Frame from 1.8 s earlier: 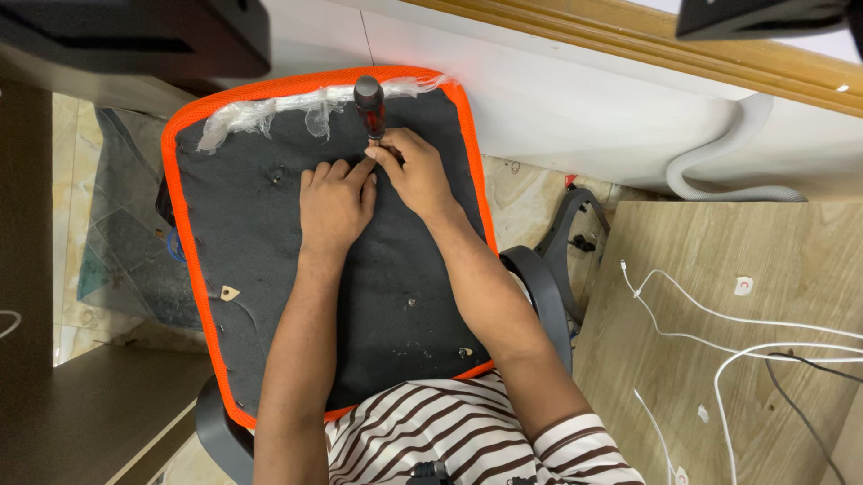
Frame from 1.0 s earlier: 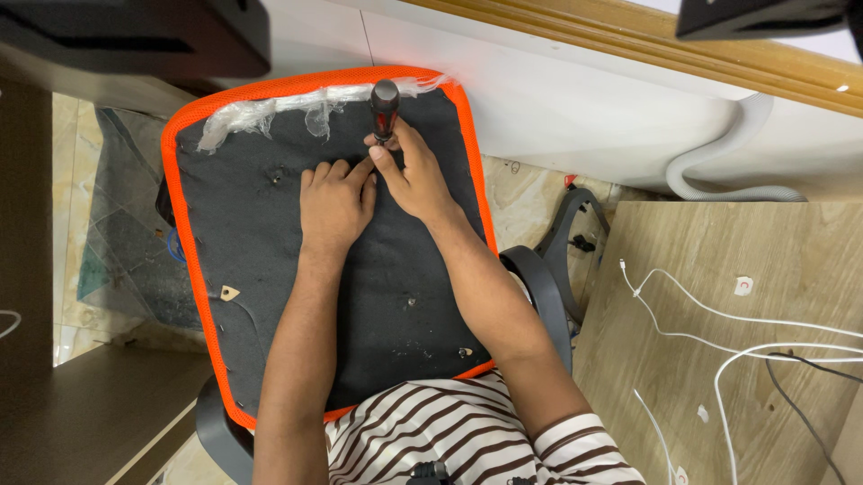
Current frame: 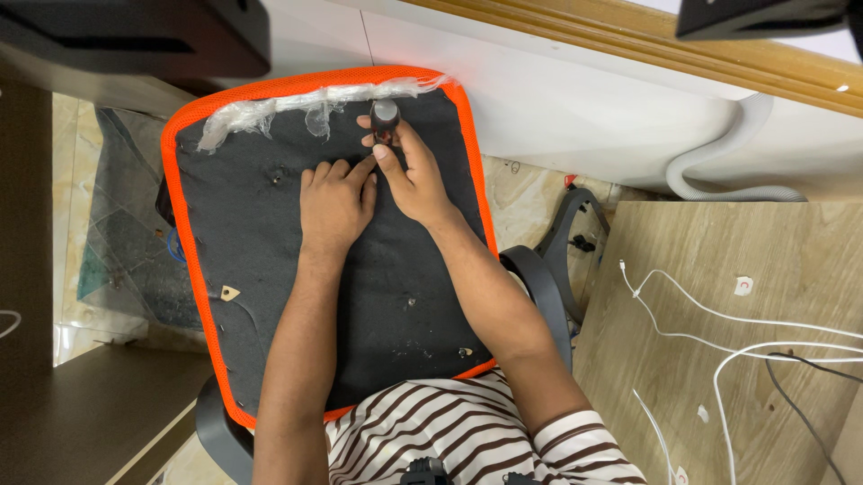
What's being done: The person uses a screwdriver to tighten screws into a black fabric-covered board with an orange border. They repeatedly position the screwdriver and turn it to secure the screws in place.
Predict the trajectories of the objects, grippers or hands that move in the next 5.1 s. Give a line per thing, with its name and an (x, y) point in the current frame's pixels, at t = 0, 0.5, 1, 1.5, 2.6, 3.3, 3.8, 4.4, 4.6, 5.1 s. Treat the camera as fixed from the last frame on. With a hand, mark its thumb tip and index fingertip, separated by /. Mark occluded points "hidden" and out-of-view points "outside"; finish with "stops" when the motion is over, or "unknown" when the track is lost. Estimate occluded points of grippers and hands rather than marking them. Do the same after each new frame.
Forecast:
red and black screwdriver: (384, 128) (381, 132) (382, 134) (391, 134) (407, 134) (328, 102) (330, 105) (317, 114) (317, 111) (316, 122)
small metal screw: (275, 176) (275, 176) (275, 176) (275, 176) hidden hidden hidden (294, 180) (291, 177) (274, 166)
left hand: (371, 175)/(369, 158) (372, 175)/(368, 162) (372, 175)/(368, 162) (371, 176)/(369, 158) (314, 162)/(312, 142) (336, 211)/(338, 200) (326, 189)/(325, 177) (307, 186)/(281, 166) (304, 187)/(284, 170) (284, 170)/(274, 154)
right hand: (376, 147)/(369, 123) (369, 148)/(371, 123) (368, 151)/(373, 126) (378, 151)/(376, 123) (385, 151)/(397, 117) (322, 132)/(331, 92) (328, 140)/(327, 113) (322, 146)/(318, 117) (323, 145)/(319, 116) (323, 155)/(319, 125)

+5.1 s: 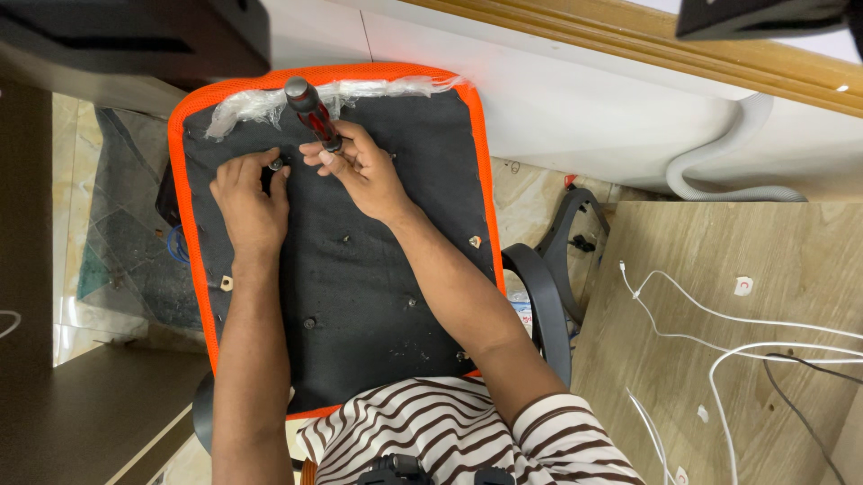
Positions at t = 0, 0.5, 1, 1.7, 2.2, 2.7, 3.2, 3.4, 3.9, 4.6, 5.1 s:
red and black screwdriver: (318, 121) (316, 129) (275, 118) (297, 115) (297, 114) (293, 114) (270, 133) (267, 148) (267, 141) (267, 150) (270, 137)
left hand: (287, 169)/(277, 153) (285, 174)/(280, 153) (284, 178)/(277, 162) (284, 175)/(274, 169) (278, 176)/(264, 147) (281, 175)/(278, 166) (281, 175)/(278, 170) (279, 175)/(277, 171) (282, 175)/(275, 169) (282, 174)/(273, 172) (280, 175)/(270, 164)
right hand: (325, 154)/(322, 124) (326, 161)/(318, 137) (269, 140)/(262, 118) (288, 136)/(282, 121) (288, 133)/(281, 119) (284, 136)/(279, 126) (287, 163)/(287, 145) (286, 171)/(280, 147) (278, 162)/(273, 143) (278, 172)/(272, 147) (280, 164)/(275, 143)

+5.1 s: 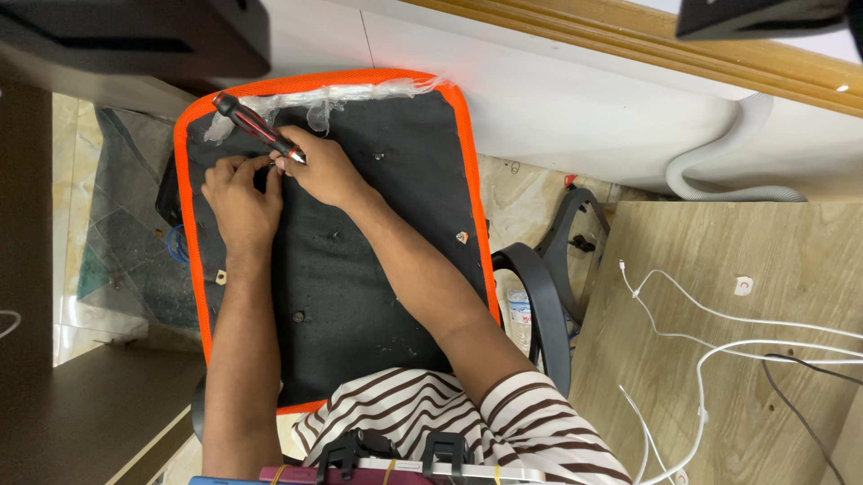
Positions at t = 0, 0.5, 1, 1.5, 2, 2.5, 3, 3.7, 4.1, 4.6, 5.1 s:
red and black screwdriver: (267, 133) (255, 133) (247, 132) (249, 140) (257, 134) (272, 121) (294, 100) (257, 108) (260, 111) (265, 112) (270, 128)
small metal screw: (272, 163) hidden hidden hidden hidden (276, 171) (281, 163) (288, 178) (283, 170) hidden hidden
left hand: (277, 171)/(267, 160) (276, 170)/(266, 162) (270, 173)/(262, 157) (270, 171)/(262, 165) (272, 168)/(262, 163) (283, 172)/(271, 169) (286, 170)/(274, 163) (293, 183)/(287, 174) (284, 171)/(278, 160) (279, 177)/(278, 170) (271, 169)/(264, 161)
right hand: (277, 159)/(273, 139) (267, 159)/(262, 129) (265, 158)/(265, 137) (274, 165)/(265, 139) (265, 157)/(265, 132) (277, 147)/(279, 125) (291, 127)/(284, 100) (280, 144)/(273, 136) (278, 147)/(271, 135) (274, 152)/(274, 146) (273, 158)/(272, 152)

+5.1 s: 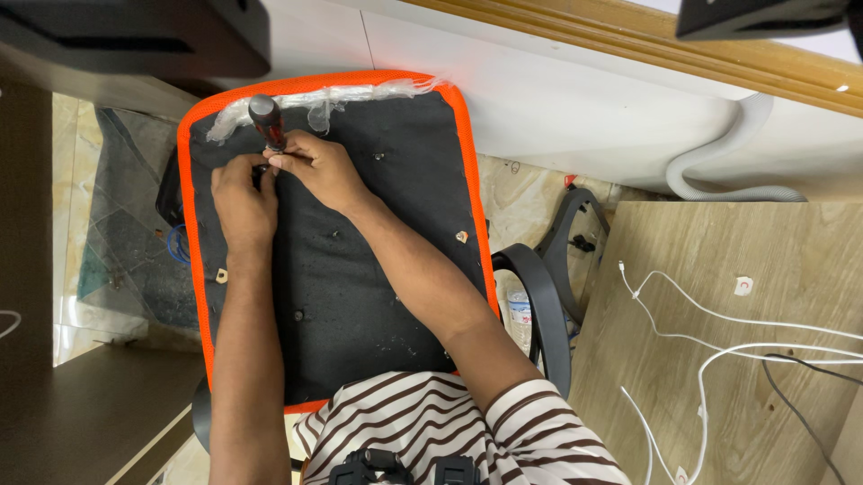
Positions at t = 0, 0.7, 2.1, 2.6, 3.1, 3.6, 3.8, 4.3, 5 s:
red and black screwdriver: (271, 129) (256, 133) (254, 139) (244, 137) (295, 144) (282, 125) (278, 123) (257, 134) (261, 131)
left hand: (272, 171)/(265, 162) (282, 178)/(266, 180) (280, 179)/(270, 171) stops

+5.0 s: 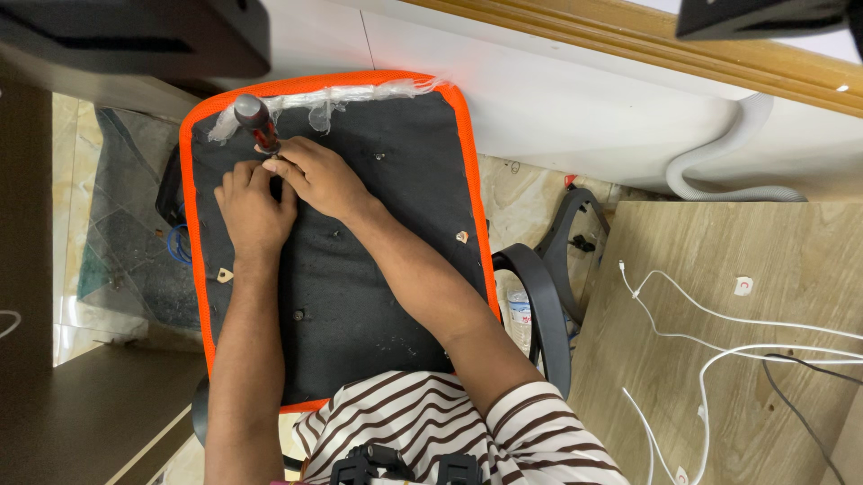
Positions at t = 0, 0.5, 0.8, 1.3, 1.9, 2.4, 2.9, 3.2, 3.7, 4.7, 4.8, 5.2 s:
red and black screwdriver: (262, 131) (261, 133) (260, 134) (257, 132) (282, 133) (256, 166) (263, 167) (264, 171) (266, 153) stops
right hand: (267, 163)/(266, 151) (271, 164)/(266, 156) (269, 166)/(266, 154) (269, 168)/(265, 158) (281, 158)/(280, 151) (295, 177)/(292, 161) (289, 181)/(290, 166) (294, 180)/(289, 167) (298, 170)/(289, 152) (286, 188)/(284, 166) (286, 188)/(282, 163) (290, 179)/(285, 162)

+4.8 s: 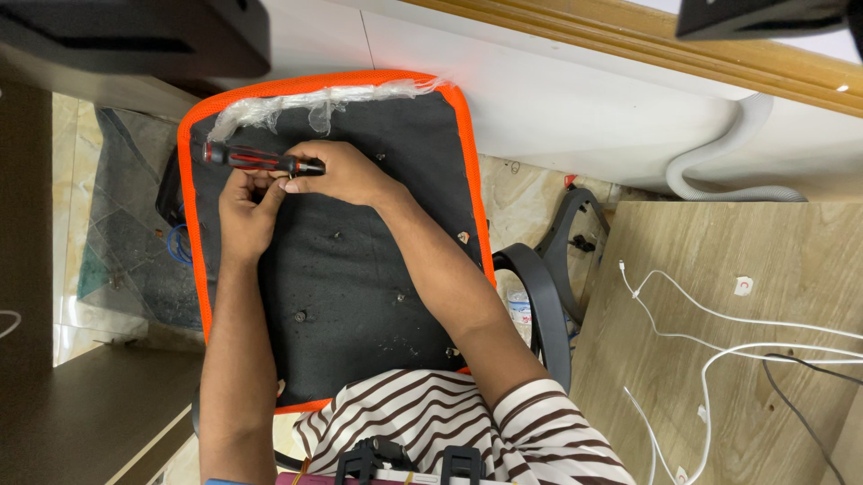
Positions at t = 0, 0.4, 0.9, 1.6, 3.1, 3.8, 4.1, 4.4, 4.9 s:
red and black screwdriver: (267, 160) (266, 157) (267, 144) (262, 150) (252, 140) (249, 144) (253, 140) (250, 133) (305, 104)
small metal screw: (287, 179) hidden hidden hidden hidden hidden hidden hidden (279, 161)
left hand: (284, 180)/(279, 170) (284, 174)/(276, 170) (314, 193)/(281, 164) (299, 185)/(276, 168) (280, 174)/(273, 165) (284, 176)/(271, 166) (284, 172)/(273, 165) stops
right hand: (286, 188)/(282, 162) (289, 178)/(285, 162) (291, 163)/(296, 153) (284, 168)/(292, 157) (278, 159)/(285, 156) (278, 160)/(283, 154) (282, 160)/(287, 157) (281, 157)/(288, 154) (284, 137)/(282, 137)

